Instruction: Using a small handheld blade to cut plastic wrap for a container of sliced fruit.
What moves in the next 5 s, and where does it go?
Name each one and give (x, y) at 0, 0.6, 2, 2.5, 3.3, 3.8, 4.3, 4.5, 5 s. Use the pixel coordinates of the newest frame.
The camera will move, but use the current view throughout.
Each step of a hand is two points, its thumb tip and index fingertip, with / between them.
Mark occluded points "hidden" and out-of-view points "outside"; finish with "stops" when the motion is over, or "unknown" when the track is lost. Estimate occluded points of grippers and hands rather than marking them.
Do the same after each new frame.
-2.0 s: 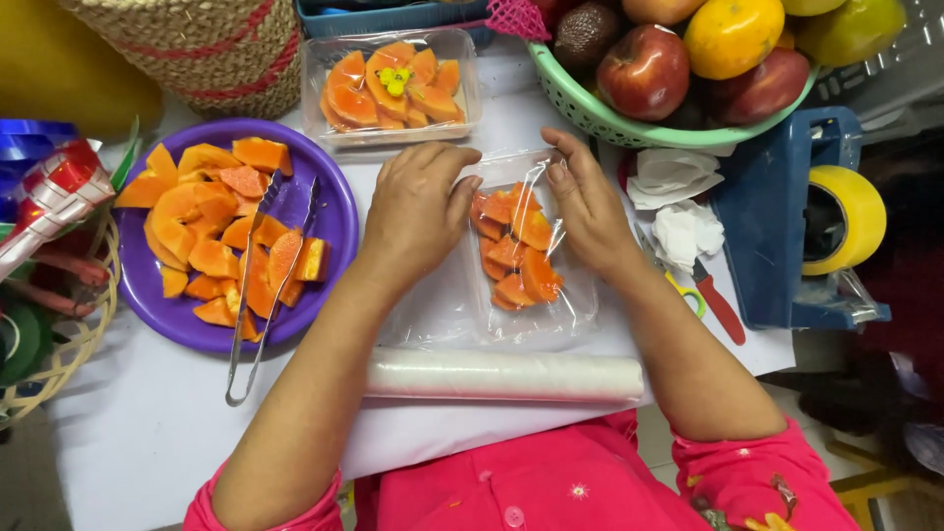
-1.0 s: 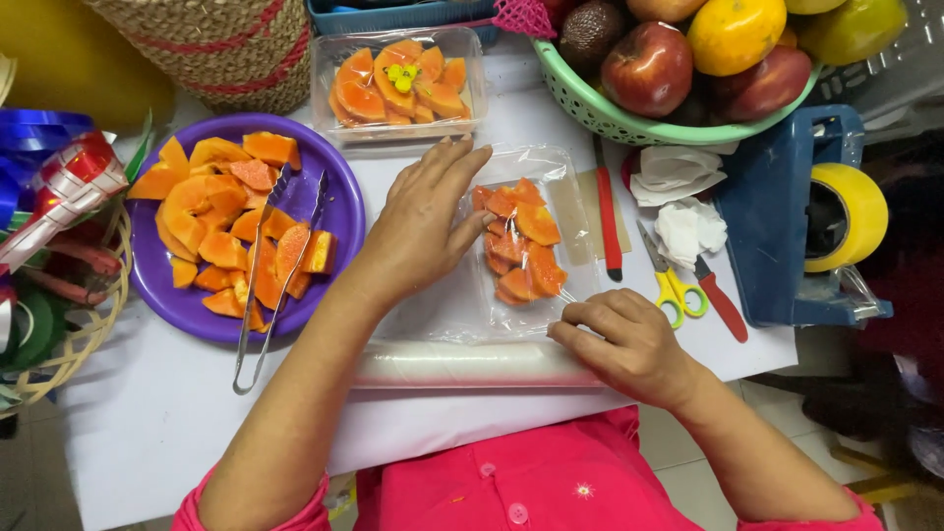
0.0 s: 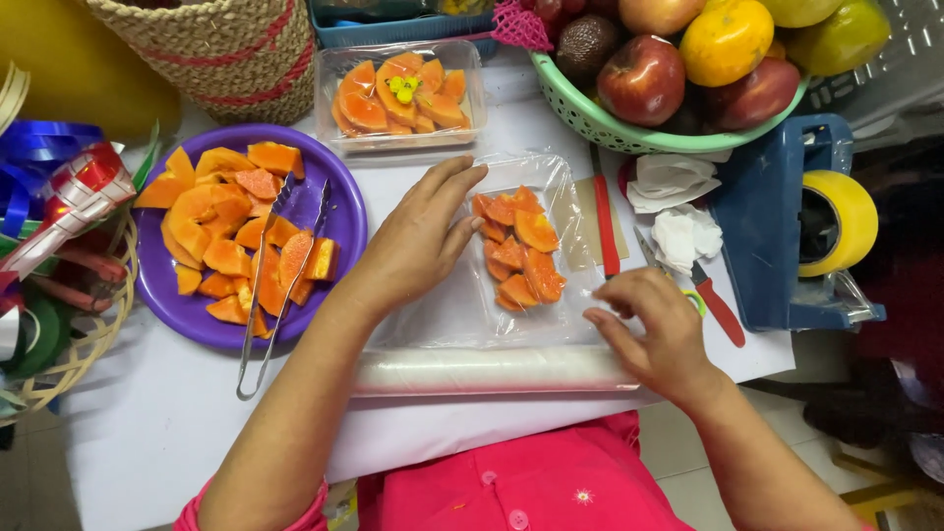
strip of clear adhesive tape: hidden hidden hidden (850, 287) (861, 291) (855, 310) stops
left hand: (474, 219)/(486, 168) (471, 215)/(475, 164) (470, 212)/(468, 158) (464, 218)/(457, 158) (459, 245)/(458, 178) (462, 251)/(463, 183) (493, 225)/(497, 171) (498, 196)/(506, 159) (495, 195)/(498, 162)
right hand: (589, 308)/(594, 292) (610, 243)/(617, 229) (590, 209)/(592, 158) (888, 309)/(866, 294) (886, 309)/(875, 300) (859, 326)/(859, 326) (857, 335)/(854, 330) (853, 329)/(852, 327) (853, 319)/(855, 326)

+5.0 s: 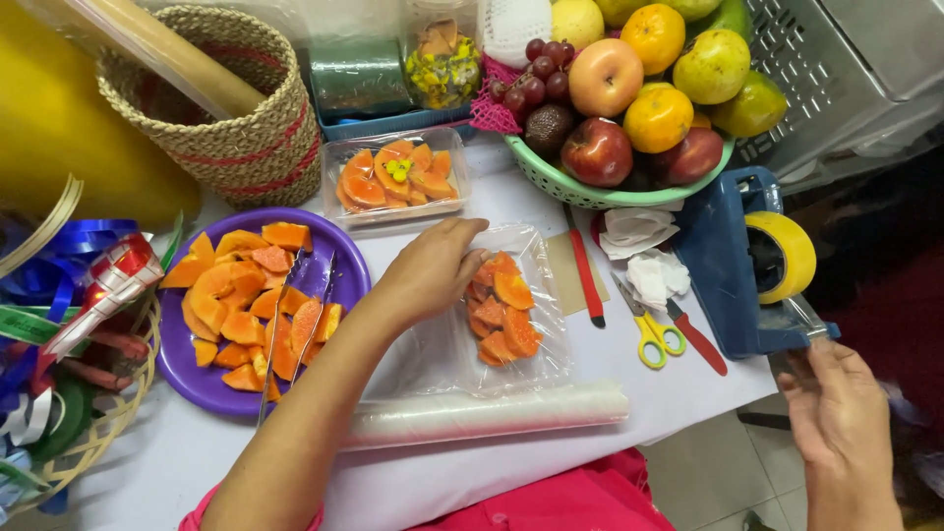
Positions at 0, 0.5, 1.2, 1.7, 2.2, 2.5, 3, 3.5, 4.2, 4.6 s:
right hand: (814, 339)/(817, 345) (816, 341)/(818, 342) (806, 348)/(814, 352) (817, 352)/(819, 361) (819, 351)/(818, 357) (814, 356)/(818, 364) (801, 352)/(811, 357) (806, 353)/(816, 354) (796, 364)/(809, 364) (810, 361)/(828, 364)

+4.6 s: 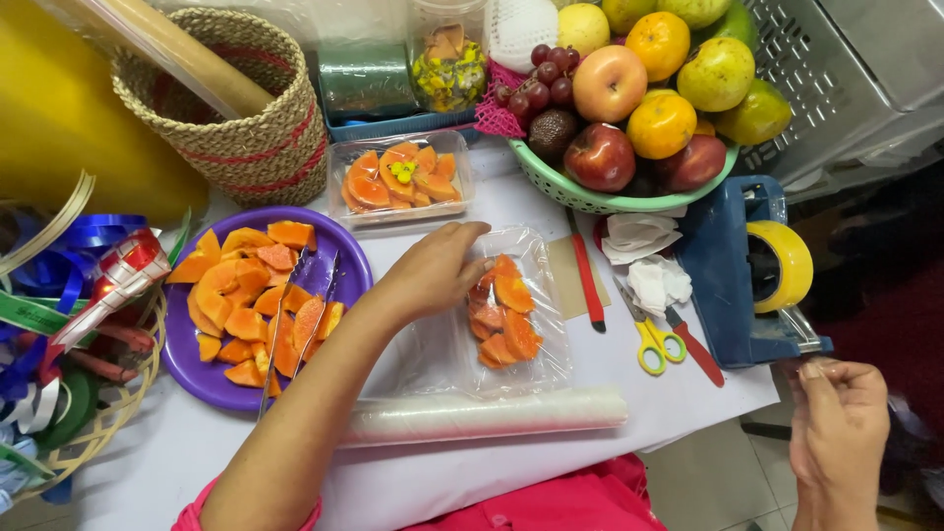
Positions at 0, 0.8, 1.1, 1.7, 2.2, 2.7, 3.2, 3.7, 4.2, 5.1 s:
strip of clear adhesive tape: (807, 348) (842, 374) (830, 366) (580, 298) (557, 327) (543, 337) (528, 353) (485, 330) (549, 303) (535, 299)
left hand: (486, 263)/(485, 229) (488, 263)/(486, 229) (493, 259)/(483, 212) (559, 289)/(578, 278) (541, 322)/(542, 314) (512, 329)/(532, 309) (515, 341)/(520, 345) (478, 304)/(490, 304) (524, 337)/(545, 314) (505, 337)/(529, 292)
right hand: (812, 371)/(830, 374) (851, 378)/(872, 382) (831, 370)/(843, 361) (615, 316)/(621, 306) (590, 327)/(588, 323) (561, 344)/(557, 344) (549, 340)/(546, 345) (609, 311)/(611, 317) (584, 281)/(569, 267) (556, 322)/(545, 277)

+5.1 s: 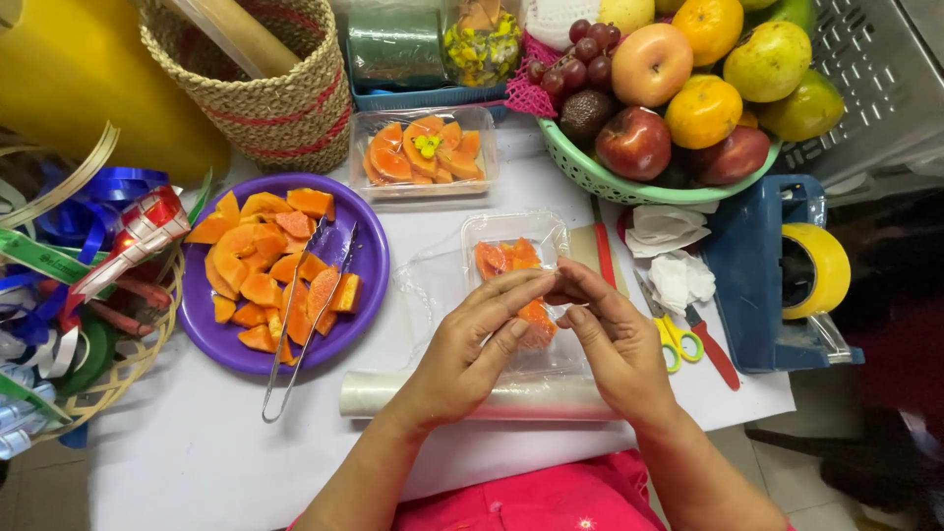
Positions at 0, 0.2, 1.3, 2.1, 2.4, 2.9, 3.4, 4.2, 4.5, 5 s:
sheet of clear plastic wrap: (462, 285) (462, 285) (462, 285) (462, 285) (504, 263) (513, 260) (508, 274) (502, 278) (499, 282) (492, 286)
strip of clear adhesive tape: (555, 285) (550, 281) (523, 262) (571, 222) (562, 222) (561, 219) (553, 226) stops
left hand: (522, 320)/(551, 276) (513, 317)/(542, 272) (482, 272)/(518, 255) (481, 261)/(478, 222) (487, 266)/(478, 222) (492, 270)/(481, 223) (493, 270)/(480, 222) (492, 268)/(478, 223) (491, 267)/(475, 223) (486, 264)/(472, 229)
right hand: (574, 310)/(565, 263) (563, 306)/(560, 254) (541, 257)/(535, 255) (589, 204)/(582, 197) (574, 206)/(567, 200) (577, 207)/(570, 198) (563, 212)/(555, 207) (542, 227)/(536, 219) (547, 229)/(536, 222) (547, 238)/(534, 235)

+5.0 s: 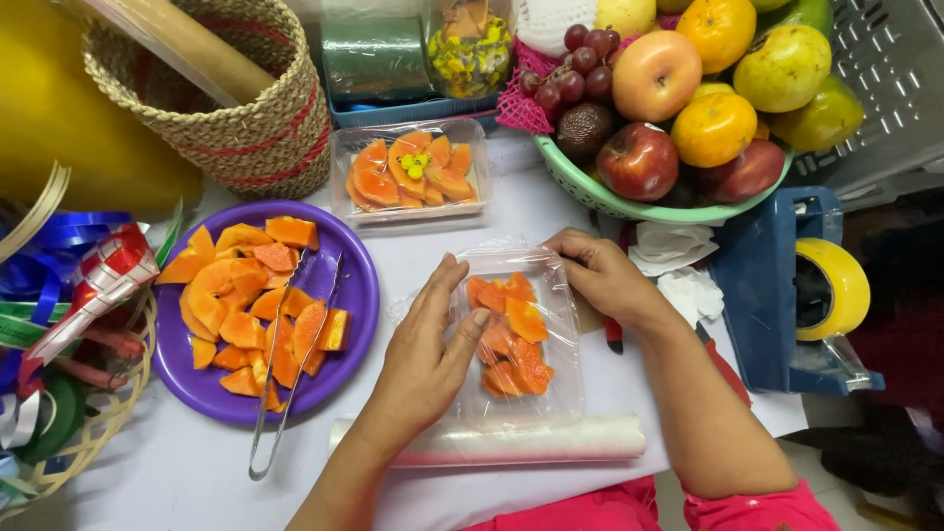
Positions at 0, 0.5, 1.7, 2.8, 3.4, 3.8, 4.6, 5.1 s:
left hand: (483, 309)/(466, 265) (482, 308)/(467, 267) (476, 307)/(461, 265) (463, 296)/(449, 249) (465, 295)/(441, 249) (466, 296)/(439, 248) (452, 290)/(424, 248) (424, 286)/(406, 233)
right hand: (547, 262)/(532, 260) (556, 271)/(545, 243) (583, 291)/(553, 245) (562, 269)/(551, 228) (571, 286)/(559, 252) (576, 265)/(560, 237) (543, 250)/(524, 223) (518, 300)/(510, 271)

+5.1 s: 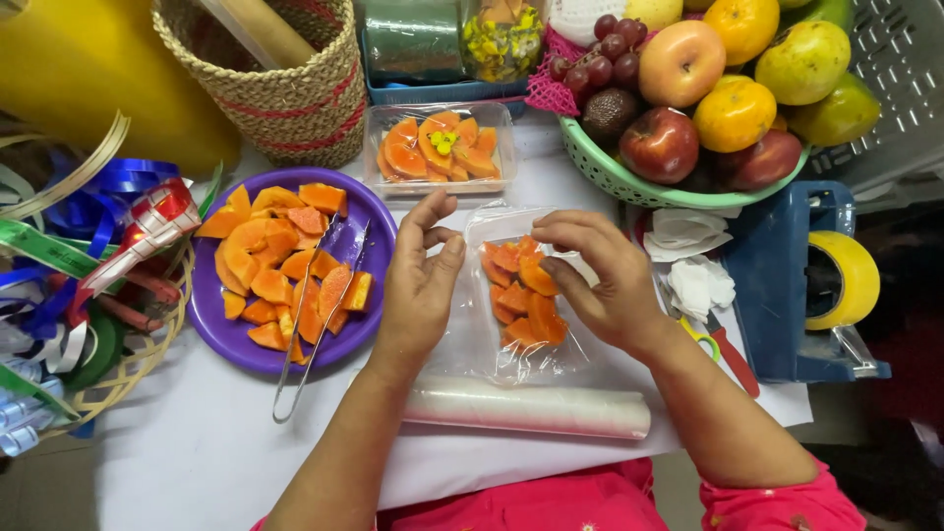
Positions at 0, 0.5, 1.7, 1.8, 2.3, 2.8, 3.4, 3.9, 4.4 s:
strip of clear adhesive tape: hidden hidden (458, 236) (457, 239) (489, 228) (475, 228) (472, 225) (456, 236) (451, 242)
left hand: (455, 242)/(440, 194) (448, 238)/(447, 192) (456, 245)/(448, 190) (460, 248)/(456, 192) (429, 227)/(453, 193) (460, 237)/(466, 221) (450, 234)/(460, 218) (446, 233)/(455, 219) (460, 239)/(466, 219)
right hand: (543, 259)/(537, 231) (529, 207)/(516, 197) (485, 237)/(464, 237) (482, 241)/(468, 239) (501, 214)/(498, 219) (490, 234)/(489, 235) (490, 220)/(488, 213) (495, 223)/(505, 157) (469, 244)/(445, 242)

